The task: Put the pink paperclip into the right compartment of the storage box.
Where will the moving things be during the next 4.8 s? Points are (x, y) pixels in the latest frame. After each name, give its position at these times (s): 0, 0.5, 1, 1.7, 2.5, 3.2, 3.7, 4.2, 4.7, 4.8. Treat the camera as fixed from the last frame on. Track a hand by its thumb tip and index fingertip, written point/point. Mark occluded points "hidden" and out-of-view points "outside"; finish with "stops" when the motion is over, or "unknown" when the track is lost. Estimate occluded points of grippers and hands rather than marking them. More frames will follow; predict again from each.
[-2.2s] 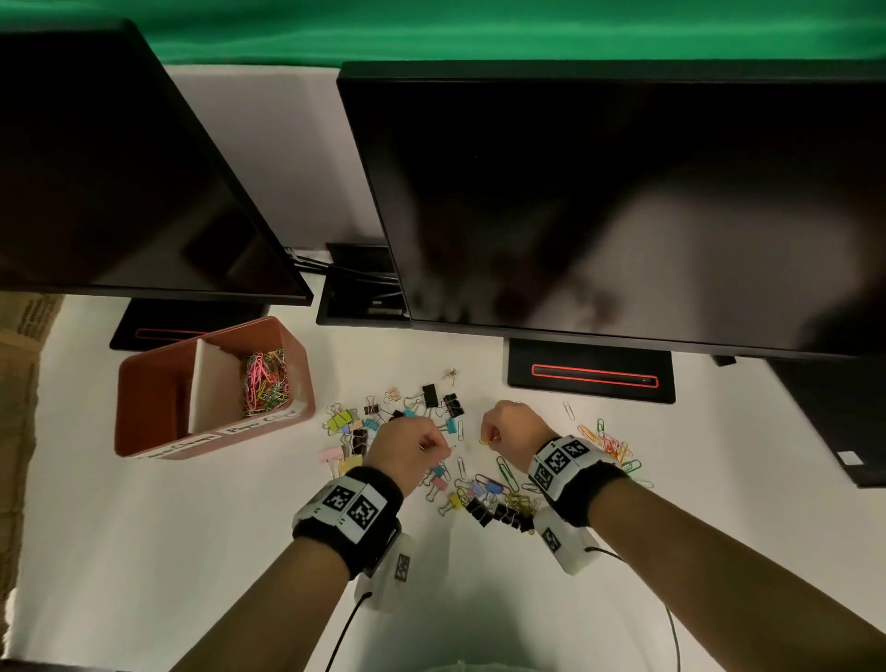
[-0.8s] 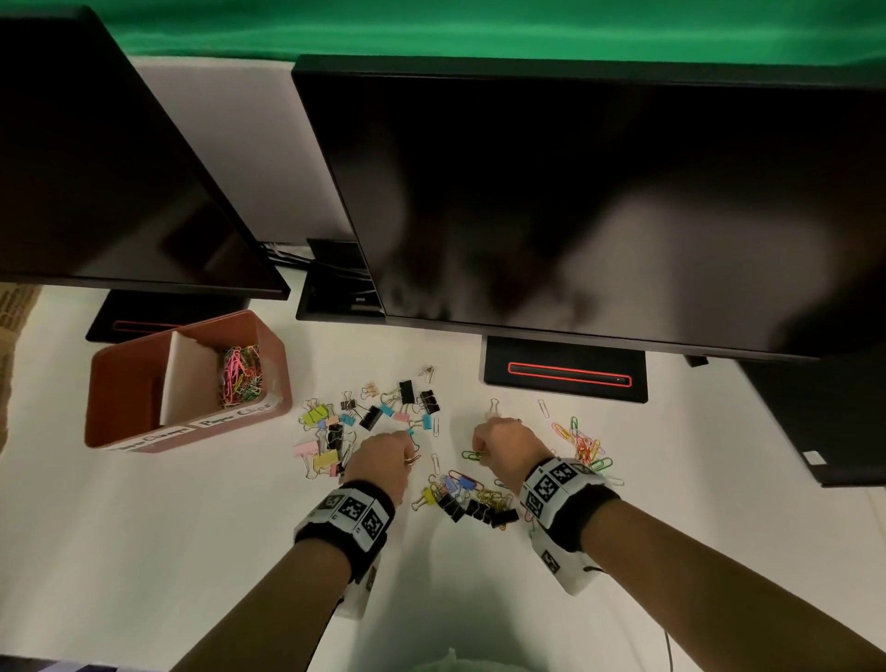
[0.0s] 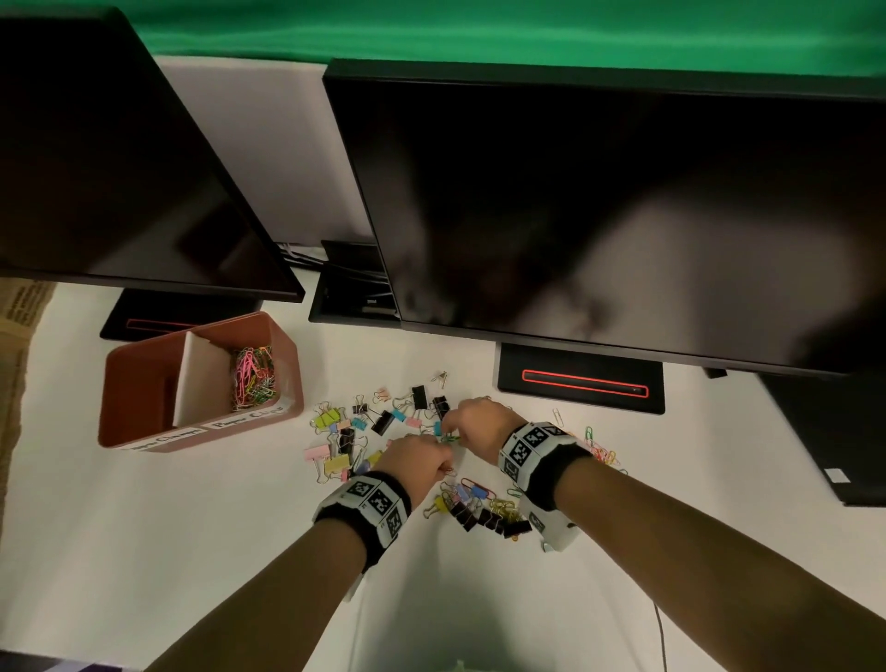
left hand: (443, 462)/(443, 461) (426, 464)/(438, 463) (351, 421)/(353, 426) (243, 398)/(246, 382) (337, 481)/(333, 465) (388, 437)/(385, 430) (460, 457)/(470, 457) (474, 497)/(476, 484) (474, 490)/(472, 488) (473, 487)/(472, 487)
right hand: (464, 430)/(440, 427) (477, 437)/(471, 439) (460, 439)/(454, 437) (252, 372)/(245, 352) (421, 460)/(423, 463) (503, 494)/(499, 477) (518, 513)/(512, 481) (526, 500)/(515, 470) (551, 513)/(519, 478) (545, 509)/(518, 478)

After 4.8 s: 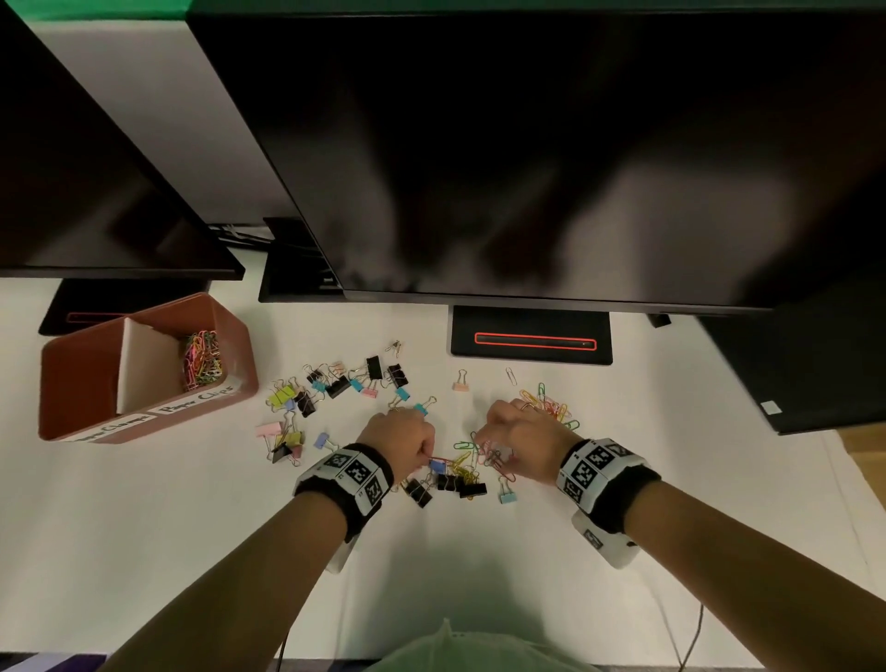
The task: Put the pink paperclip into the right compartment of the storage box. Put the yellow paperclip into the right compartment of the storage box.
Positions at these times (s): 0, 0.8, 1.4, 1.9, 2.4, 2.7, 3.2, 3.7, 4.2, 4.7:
pink paperclip: (439, 460) hidden hidden (407, 464) (405, 468) (426, 454) (458, 452) (451, 454) (295, 375) hidden
bunch of pink and green paperclips: hidden (466, 443) (467, 446) (461, 445) (452, 448) (464, 431) (486, 421) (481, 423) (382, 389) hidden
left hand: (430, 449)/(429, 449) (403, 469)/(398, 462) (405, 458)/(410, 446) (400, 456)/(404, 449) (402, 456)/(403, 452) (422, 453)/(425, 444) (454, 450)/(458, 445) (449, 450)/(446, 446) (301, 388)/(295, 395) (146, 346)/(137, 328)
right hand: (499, 463)/(473, 437) (474, 447)/(463, 433) (473, 442)/(471, 438) (472, 442)/(464, 438) (455, 441)/(452, 437) (470, 431)/(463, 425) (496, 421)/(488, 414) (491, 421)/(485, 417) (392, 388)/(386, 385) (151, 344)/(152, 312)

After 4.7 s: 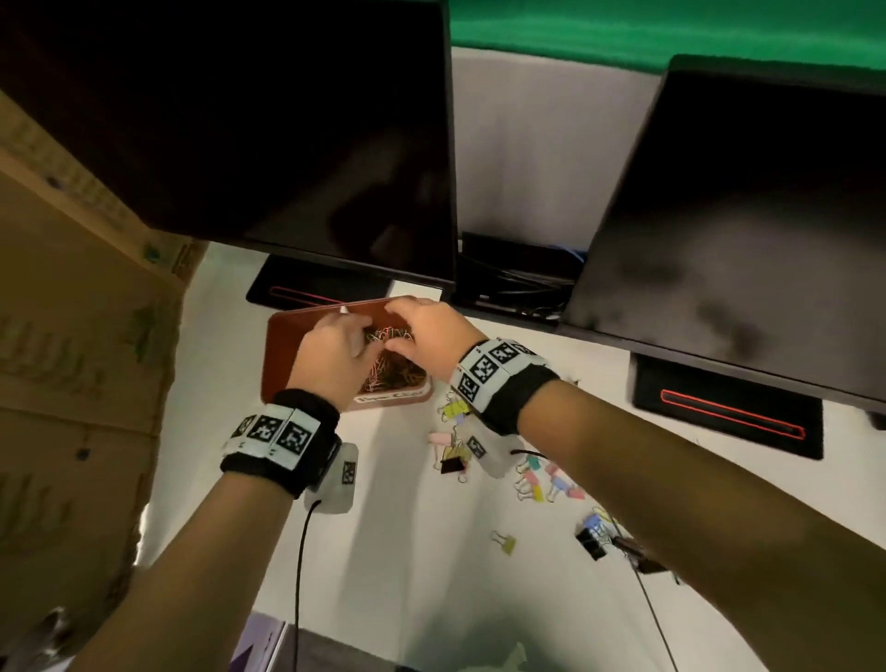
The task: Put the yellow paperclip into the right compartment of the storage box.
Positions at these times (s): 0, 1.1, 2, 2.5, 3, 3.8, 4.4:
yellow paperclip: hidden (616, 510) (628, 515) hidden hidden (663, 547) hidden
black binder clip: hidden (664, 492) (685, 478) hidden hidden (685, 471) (685, 471)
black binder clip: (659, 561) (659, 561) (702, 525) (730, 523) (725, 518) (690, 489) (690, 489)
left hand: (379, 340)/(369, 320) (582, 510)/(587, 488) (623, 510)/(627, 505) (680, 538)/(676, 538) (682, 524)/(681, 519) (661, 540)/(662, 527) (678, 524)/(670, 508)
right hand: (388, 340)/(386, 309) (675, 504)/(667, 479) (692, 541)/(666, 489) (712, 539)/(697, 483) (708, 536)/(690, 484) (715, 521)/(699, 496) (718, 548)/(707, 517)

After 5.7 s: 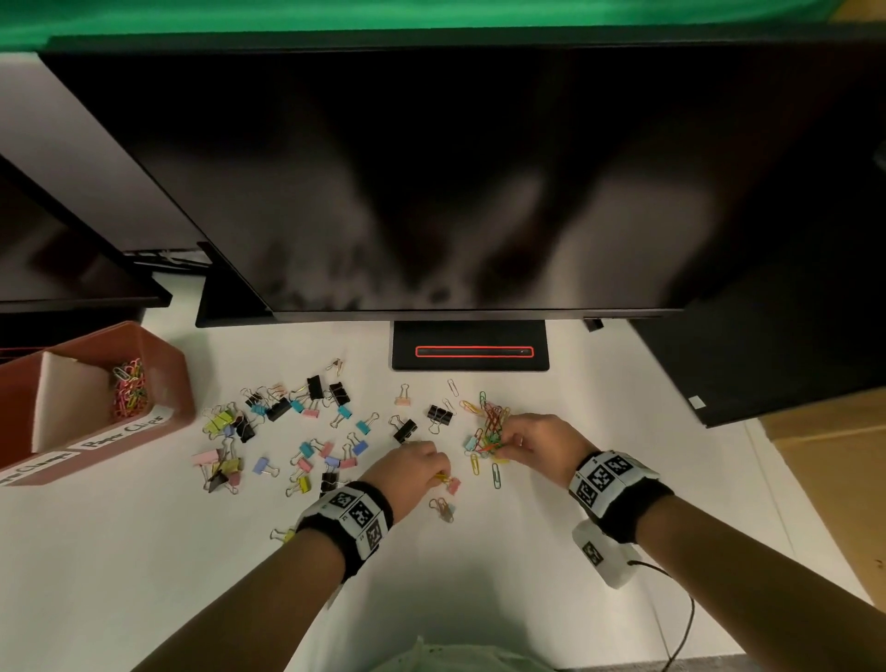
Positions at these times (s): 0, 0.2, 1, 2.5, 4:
yellow paperclip: (442, 478) (439, 480) (427, 491) (447, 511) (359, 480)
left hand: (443, 470)/(447, 466) (434, 463)/(437, 457) (427, 485)/(441, 470) (433, 542)/(448, 524) (360, 481)/(366, 478)
right hand: (496, 452)/(505, 448) (496, 446)/(500, 441) (500, 447)/(501, 442) (509, 480)/(505, 473) (460, 460)/(457, 456)

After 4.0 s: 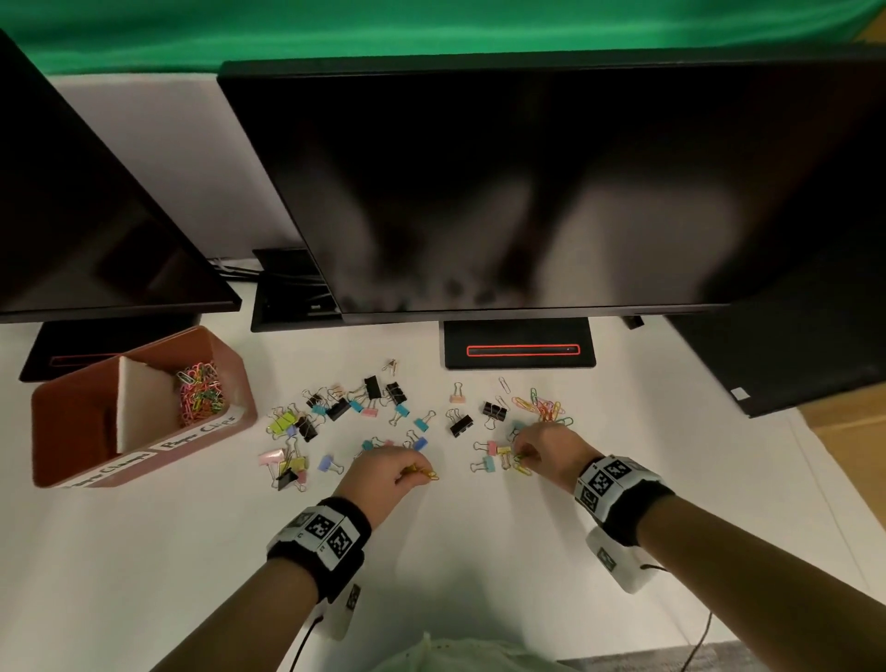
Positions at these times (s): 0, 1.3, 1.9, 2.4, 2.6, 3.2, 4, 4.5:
bunch of colored paperclips: hidden hidden (546, 421) (547, 431) (549, 435) stops
left hand: (429, 475)/(434, 471) (180, 402)/(175, 369) (485, 445)/(484, 429) (507, 455)/(507, 459) (523, 465)/(520, 460) (531, 459)/(531, 452) (505, 443)/(510, 436) (499, 439)/(503, 443)
right hand: (520, 453)/(515, 450) (193, 379)/(186, 356) (569, 425)/(557, 404) (562, 441)/(548, 424) (565, 438)/(560, 426) (570, 432)/(557, 424) (569, 436)/(556, 432) (557, 435)/(547, 427)

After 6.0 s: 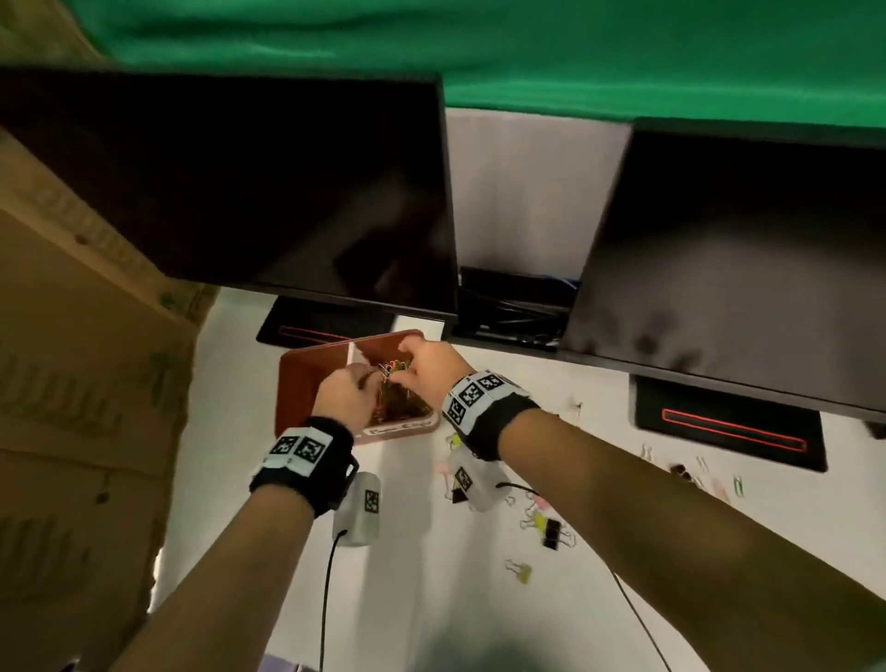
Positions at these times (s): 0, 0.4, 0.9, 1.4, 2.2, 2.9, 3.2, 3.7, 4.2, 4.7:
yellow paperclip: hidden hidden hidden (736, 529) (736, 529) (736, 535) (746, 541) (730, 550) (732, 556) hidden
black binder clip: (680, 472) (671, 477) (661, 483) (651, 489) hidden hidden hidden hidden hidden hidden
left hand: (375, 376)/(374, 374) (510, 412)/(517, 400) (712, 512)/(723, 483) (666, 502)/(672, 488) (712, 480)/(705, 481) (715, 511)/(706, 509) (714, 476)/(713, 474) (699, 470)/(691, 467) (683, 456)/(676, 445) (679, 467)/(677, 462)
right hand: (392, 372)/(398, 349) (558, 445)/(551, 427) (749, 523)/(737, 478) (736, 499)/(717, 484) (766, 517)/(751, 511) (761, 533)/(745, 526) (767, 539)/(753, 531) (747, 551)/(736, 545) (752, 551)/(743, 549) (759, 564)/(745, 562)

